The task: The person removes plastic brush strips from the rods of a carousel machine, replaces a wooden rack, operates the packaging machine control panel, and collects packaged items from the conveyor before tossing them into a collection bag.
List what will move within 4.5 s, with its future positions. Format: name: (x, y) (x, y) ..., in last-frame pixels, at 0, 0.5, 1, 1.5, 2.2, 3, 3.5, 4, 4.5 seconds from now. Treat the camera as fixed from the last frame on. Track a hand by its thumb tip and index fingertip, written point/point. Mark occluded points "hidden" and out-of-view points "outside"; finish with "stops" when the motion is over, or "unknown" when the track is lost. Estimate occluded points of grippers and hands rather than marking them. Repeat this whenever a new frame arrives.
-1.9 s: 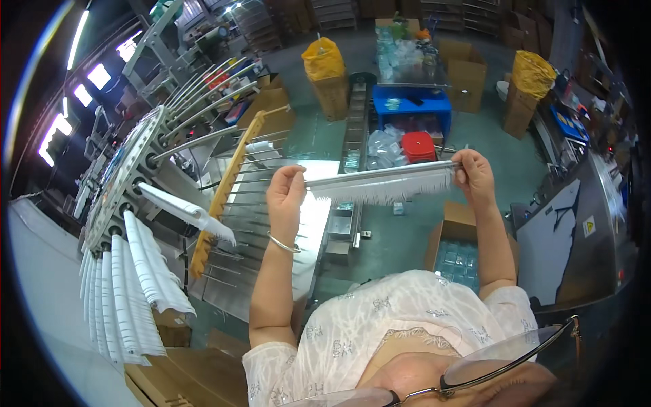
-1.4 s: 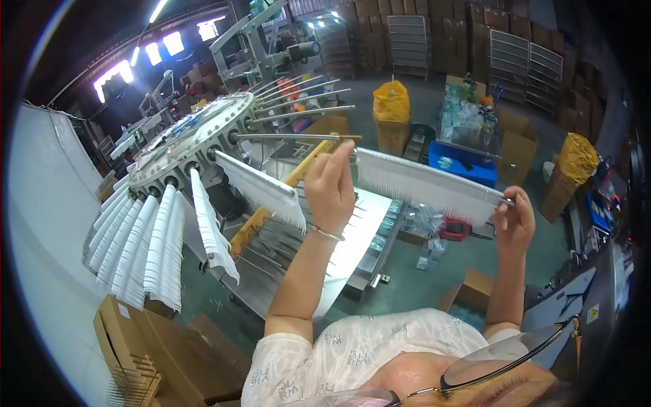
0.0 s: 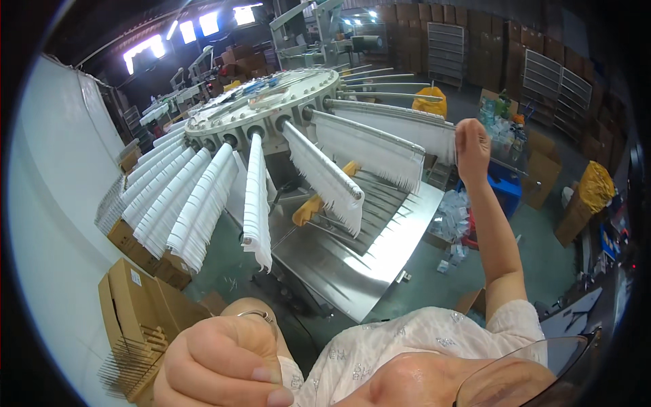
thin metal transfer rod: (472, 151) (490, 150) (495, 150) (508, 165) (430, 178) (444, 154) (463, 182) (370, 209) (371, 210)
small bunch of white plastic strips: hidden hidden hidden (549, 199) (507, 174) (448, 145) (468, 179) (379, 212) (384, 211)
empty wooden rack with metal pins: (325, 195) (325, 195) (325, 195) (325, 195) (325, 195) (325, 195) (325, 195) (325, 195) (328, 164)
left hand: outside (378, 301)/(382, 300) (387, 283)/(392, 279) (400, 273)/(406, 265) (432, 181)/(417, 170) (363, 163)/(367, 166) (434, 189)/(436, 177) (343, 244)/(341, 238) (264, 239)/(263, 223)
right hand: (477, 120)/(464, 133) (470, 117)/(457, 133) (491, 124)/(475, 135) (573, 190)/(562, 198) (450, 232)/(449, 213) (465, 169)/(463, 163) (497, 172)/(493, 177) (388, 192)/(386, 187) (387, 124)/(382, 112)

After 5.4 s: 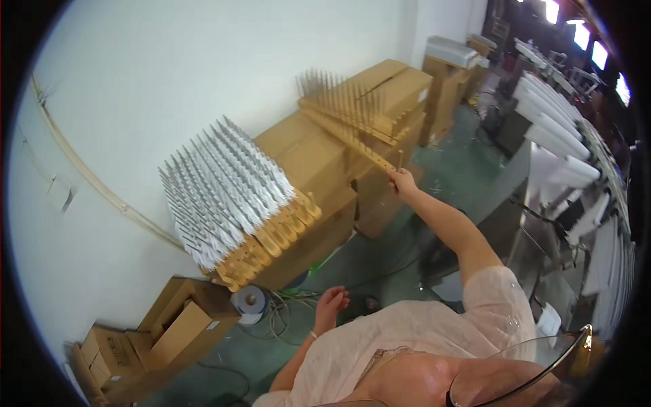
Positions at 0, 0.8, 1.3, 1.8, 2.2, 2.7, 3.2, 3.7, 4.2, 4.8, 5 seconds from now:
empty wooden rack with metal pins: (348, 138) (344, 117) (344, 117) (344, 117) (344, 117) (344, 117) (344, 117) (344, 117) hidden hidden hidden
wooden rack loaded with white strips: (285, 185) (281, 180) (336, 163) (432, 226) (519, 302) (579, 300) (589, 281) (577, 268) (579, 279) (578, 280) (582, 284)
left hand: (342, 294)/(346, 289) (321, 286)/(322, 283) (292, 225)/(283, 205) (313, 142)/(311, 131) (396, 167)/(401, 164) (528, 268)/(532, 264) (551, 266)/(550, 258) (552, 260)/(556, 255) (510, 263)/(513, 257) (519, 256)/(520, 254) (528, 262)/(529, 259)
right hand: (389, 169)/(393, 175) (305, 200)/(301, 205) (364, 223)/(368, 218) (443, 306)/(445, 295) (525, 360)/(521, 350) (590, 321)/(588, 319) (604, 302)/(602, 299) (601, 297)/(598, 296) (603, 297)/(601, 293) (593, 303)/(590, 303) (596, 302)/(592, 302)

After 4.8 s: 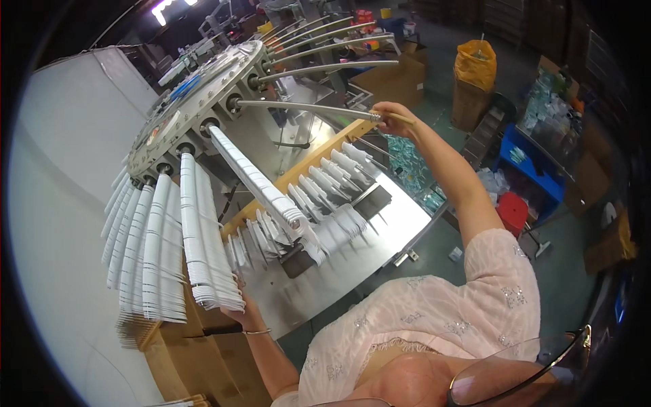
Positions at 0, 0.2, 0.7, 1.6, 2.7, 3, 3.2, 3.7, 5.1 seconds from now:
wooden rack loaded with white strips: (297, 178) (306, 169) (323, 164) (348, 149) stops
left hand: (231, 282)/(232, 276) (235, 277)/(235, 272) (209, 317)/(191, 315) (426, 199)/(422, 194) (386, 193)/(379, 189) (387, 188)/(382, 184) (388, 186)/(385, 183) (391, 179)/(387, 178) (381, 164)/(375, 163)
right hand: (378, 106)/(376, 112) (379, 102)/(377, 109) (346, 119)/(341, 130) (384, 108)/(380, 105) (387, 126)/(380, 122) (393, 155)/(387, 154) (382, 164)/(377, 164) (363, 177)/(359, 183) (402, 175)/(395, 175)

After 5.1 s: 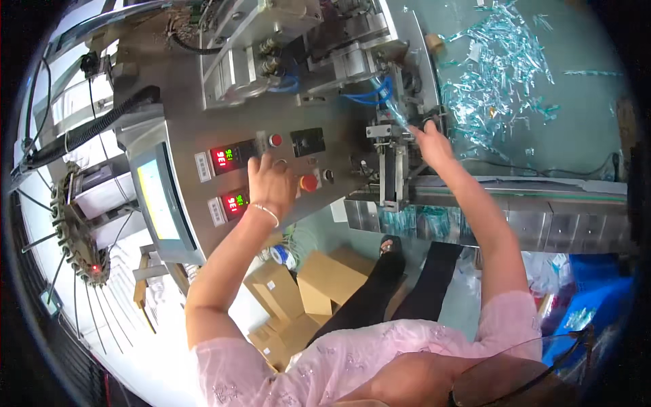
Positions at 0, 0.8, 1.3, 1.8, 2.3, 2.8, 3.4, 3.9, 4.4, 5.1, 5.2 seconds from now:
long teal packaging strip: (393, 106) (413, 117) (411, 115) (410, 113) (406, 106) (404, 105) (401, 101) (399, 102) (398, 111) stops
left hand: (294, 182)/(289, 171) (404, 246)/(402, 232) (416, 217)/(402, 203) (405, 267)/(401, 248) (415, 296)/(420, 284) (413, 343)/(426, 332) (383, 323)/(390, 311) (301, 339)/(298, 343) (238, 379)/(245, 375) (268, 382)/(264, 378) (271, 383)/(266, 379)
right hand: (424, 140)/(414, 128) (430, 139)/(424, 126) (428, 143)/(423, 128) (430, 144)/(424, 131) (437, 150)/(426, 132) (430, 147)/(420, 130) (426, 144)/(419, 125) (420, 143)/(416, 128) (418, 154)/(414, 134) stops

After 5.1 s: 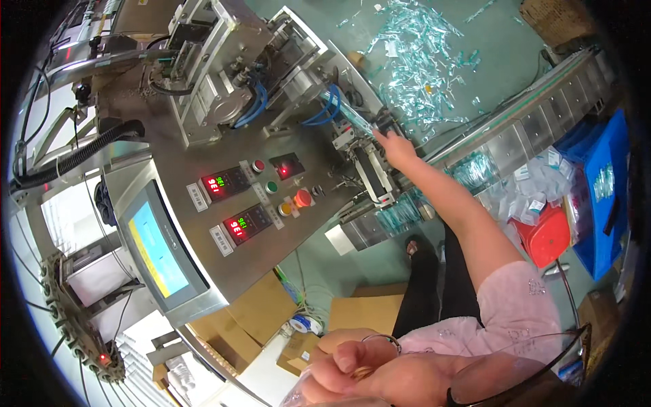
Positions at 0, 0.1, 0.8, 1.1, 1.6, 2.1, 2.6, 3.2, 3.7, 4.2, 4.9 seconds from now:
long teal packaging strip: (356, 118) (354, 117) (379, 136) (459, 111) (459, 115) (463, 118) (466, 117) (484, 137) (485, 154) (491, 188) (479, 183)
small teal packets: hidden hidden hidden hidden hidden hidden (393, 113) (396, 237) (394, 245) (417, 248) (436, 240)
left hand: (361, 400)/(353, 399) (366, 398)/(356, 398) (454, 223)/(457, 207) (401, 102)/(378, 88) (319, 94)/(310, 99) (320, 97)/(310, 100) (398, 111)/(391, 105) (400, 236)/(395, 233) (395, 243)/(395, 233) (419, 253)/(417, 226) (431, 239)/(431, 234)
right hand: (391, 147)/(377, 131) (391, 147)/(376, 131) (434, 162)/(427, 156) (495, 126)/(495, 123) (490, 132)/(488, 126) (492, 133)/(491, 127) (491, 133)/(492, 132) (497, 183)/(498, 178) (490, 207)/(487, 209) (469, 238)/(471, 236) (448, 251)/(455, 246)

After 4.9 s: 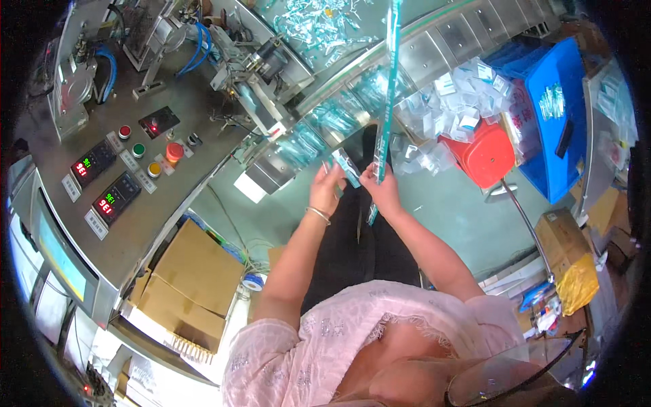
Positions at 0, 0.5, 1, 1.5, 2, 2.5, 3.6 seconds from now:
long teal packaging strip: (390, 97) (401, 98) (408, 190) (417, 143) (351, 152) (414, 186) (444, 177)
small teal packets: (346, 168) (293, 158) hidden hidden hidden hidden hidden
left hand: (340, 168)/(339, 163) (306, 175)/(303, 173) (408, 202)/(407, 169) (411, 156)/(442, 113) (341, 123)/(373, 134) (443, 197)/(437, 174) (511, 217)/(528, 136)
right hand: (363, 179)/(371, 172) (397, 165)/(393, 163) (404, 206)/(409, 188) (391, 146)/(394, 111) (361, 214)/(369, 184) (392, 207)/(394, 164) (405, 202)/(408, 141)

